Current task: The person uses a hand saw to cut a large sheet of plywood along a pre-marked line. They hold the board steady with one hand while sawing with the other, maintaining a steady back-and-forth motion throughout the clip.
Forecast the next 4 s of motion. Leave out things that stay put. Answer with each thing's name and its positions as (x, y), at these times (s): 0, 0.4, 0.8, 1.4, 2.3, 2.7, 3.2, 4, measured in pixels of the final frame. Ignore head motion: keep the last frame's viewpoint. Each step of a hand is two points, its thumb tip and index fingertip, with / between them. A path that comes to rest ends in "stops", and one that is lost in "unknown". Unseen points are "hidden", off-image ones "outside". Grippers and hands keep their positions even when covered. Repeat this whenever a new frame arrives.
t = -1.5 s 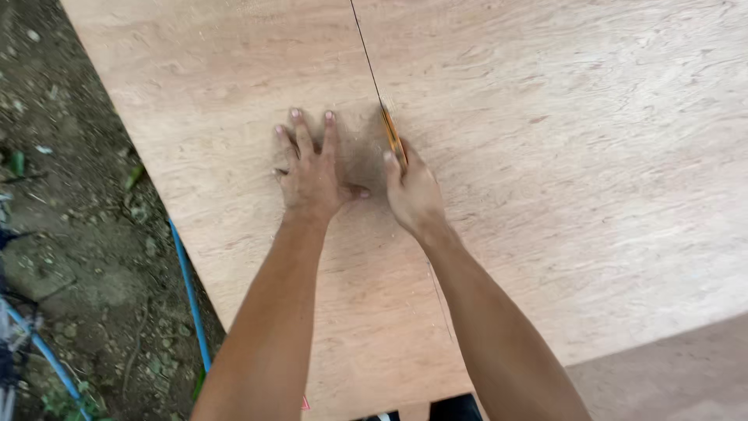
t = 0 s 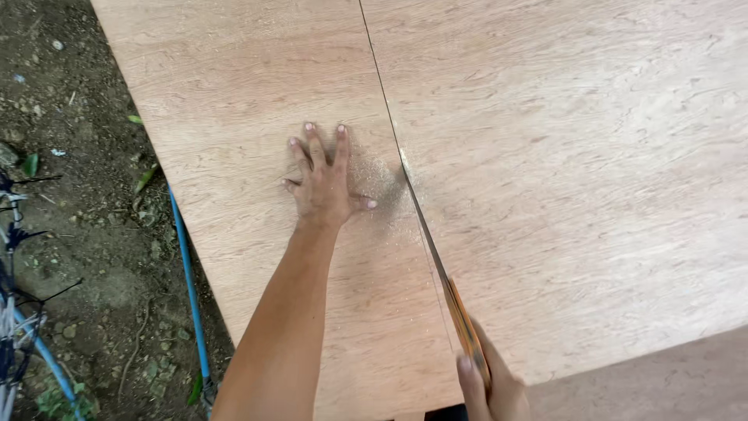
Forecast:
hand saw with orange and black handle: (456, 306) (403, 159) (413, 196) (414, 190) stops
left hand: (377, 207)/(340, 123) (375, 207)/(338, 123) (375, 205)/(338, 120) (377, 200)/(339, 114) (371, 194)/(335, 109) (411, 243)/(393, 207) (315, 173)/(289, 142) (325, 165)/(297, 134)
right hand: (455, 322)/(465, 291) (407, 198)/(416, 180) (412, 222)/(429, 199) (512, 177)/(539, 151) (513, 161)/(549, 133) stops

